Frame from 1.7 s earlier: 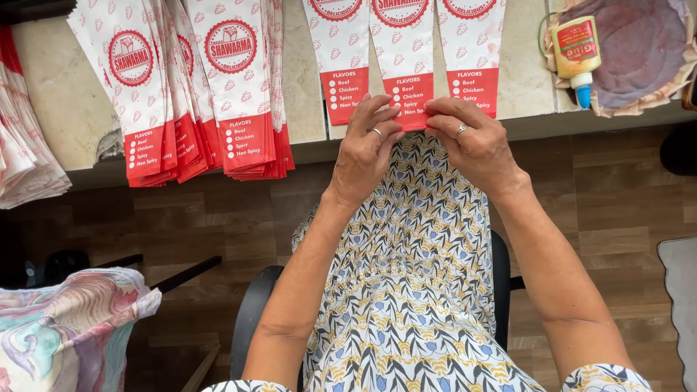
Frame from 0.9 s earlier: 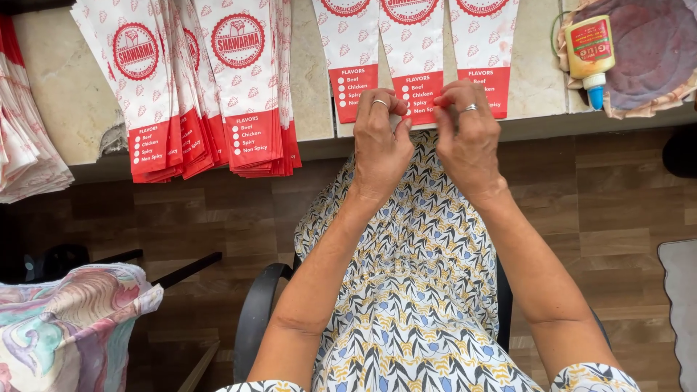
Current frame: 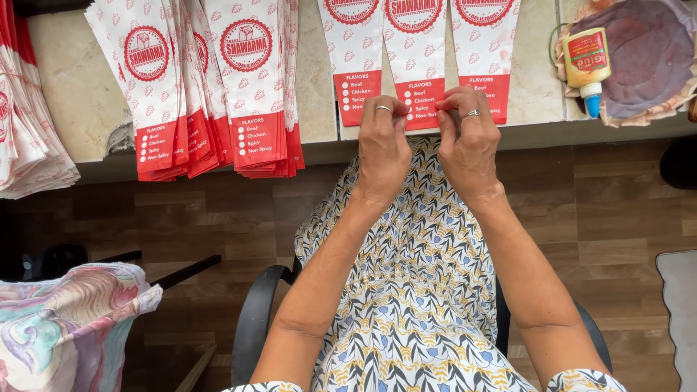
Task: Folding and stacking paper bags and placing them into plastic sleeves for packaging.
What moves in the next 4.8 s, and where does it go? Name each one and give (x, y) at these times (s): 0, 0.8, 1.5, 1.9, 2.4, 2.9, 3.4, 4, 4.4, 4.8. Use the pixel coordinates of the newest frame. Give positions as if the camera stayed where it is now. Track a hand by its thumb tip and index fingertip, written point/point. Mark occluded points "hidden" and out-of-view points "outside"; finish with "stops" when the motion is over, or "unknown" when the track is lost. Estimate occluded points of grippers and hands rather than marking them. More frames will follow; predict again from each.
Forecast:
red and white shawarma paper bag: (355, 52) (353, 51) (362, 61) (362, 61) (363, 64) (363, 64) (362, 62) (362, 55) (364, 48) (363, 48)
left hand: (398, 120)/(405, 108) (352, 136)/(348, 107) (354, 132)/(355, 132) (353, 125)/(350, 127) (347, 126)/(346, 114) (348, 121)/(343, 113) (367, 121)/(347, 116) (347, 121)/(345, 117) (350, 123)/(337, 106) (356, 123)/(345, 108)
right hand: (442, 106)/(444, 109) (363, 133)/(363, 114) (374, 131)/(380, 129) (374, 121)/(383, 125) (377, 118)/(379, 118) (380, 111)/(381, 112) (382, 115)/(382, 118) stops

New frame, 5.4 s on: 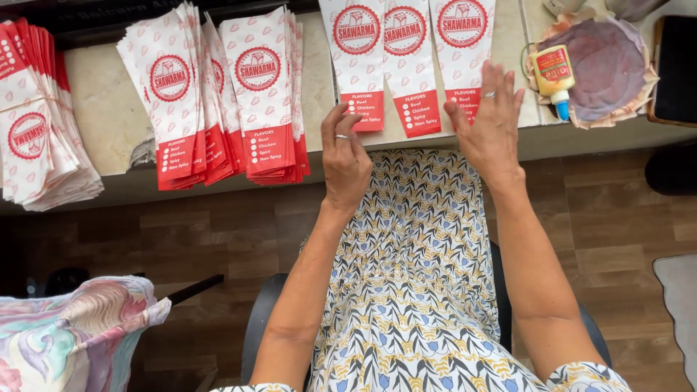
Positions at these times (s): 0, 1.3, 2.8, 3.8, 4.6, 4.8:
red and white shawarma paper bag: (464, 57) (395, 75) hidden hidden hidden hidden
stack of shawarma paper bags: (264, 96) (264, 96) (268, 110) (239, 123) (264, 108) (318, 69)
stack of shawarma paper bags: (181, 100) (181, 100) (205, 109) hidden hidden hidden
left hand: (351, 130)/(360, 116) (245, 135)/(240, 121) (227, 110)/(182, 110) (223, 91)/(221, 108) (232, 93)/(247, 96) (268, 73)/(280, 64)
right hand: (447, 102)/(490, 63) (383, 71)/(419, 23) (257, 107)/(271, 77) (225, 102)/(241, 99) (259, 104)/(264, 55) (320, 56)/(310, 10)

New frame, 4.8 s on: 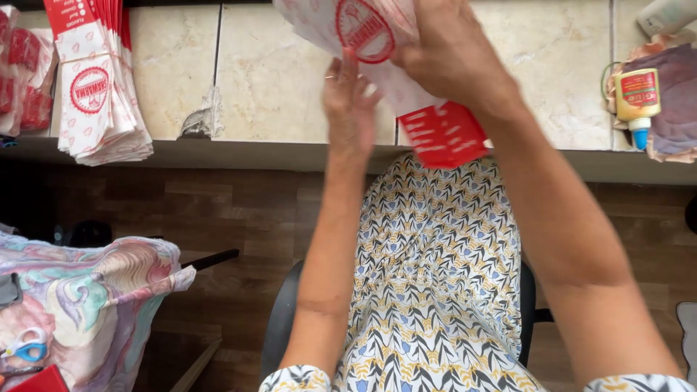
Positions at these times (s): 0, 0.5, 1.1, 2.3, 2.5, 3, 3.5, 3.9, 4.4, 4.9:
stack of shawarma paper bags: (394, 61) (501, 52) (482, 58) (544, 18) (524, 57) (566, 13) outside outside outside outside
left hand: (347, 59)/(353, 50) (388, 78)/(331, 36) (423, 87)/(391, 34) (509, 20)/outside (513, 58)/(498, 22) unknown
right hand: (401, 47)/outside (525, 68)/(509, 22) (465, 102)/(485, 39) (543, 38)/outside (519, 63)/outside (523, 5)/outside outside (477, 28)/outside (484, 37)/outside (486, 83)/outside

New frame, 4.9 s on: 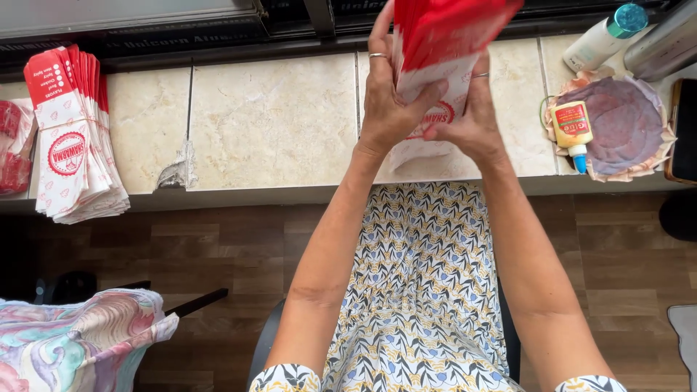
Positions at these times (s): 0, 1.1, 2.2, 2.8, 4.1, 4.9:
stack of shawarma paper bags: (438, 72) (459, 72) (457, 85) (465, 91) (479, 81) (483, 77)
left hand: (451, 81)/(390, 5) (436, 82)/(417, 29) (436, 77)/(425, 33) (441, 86)/(434, 52) (480, 94)/(446, 30) (480, 118)/(429, 25)
right hand: (427, 128)/(484, 32) (496, 89)/(519, 78) (500, 85)/(520, 85) (505, 88)/(526, 73) (476, 100)/(527, 49) (467, 119)/(478, 75)

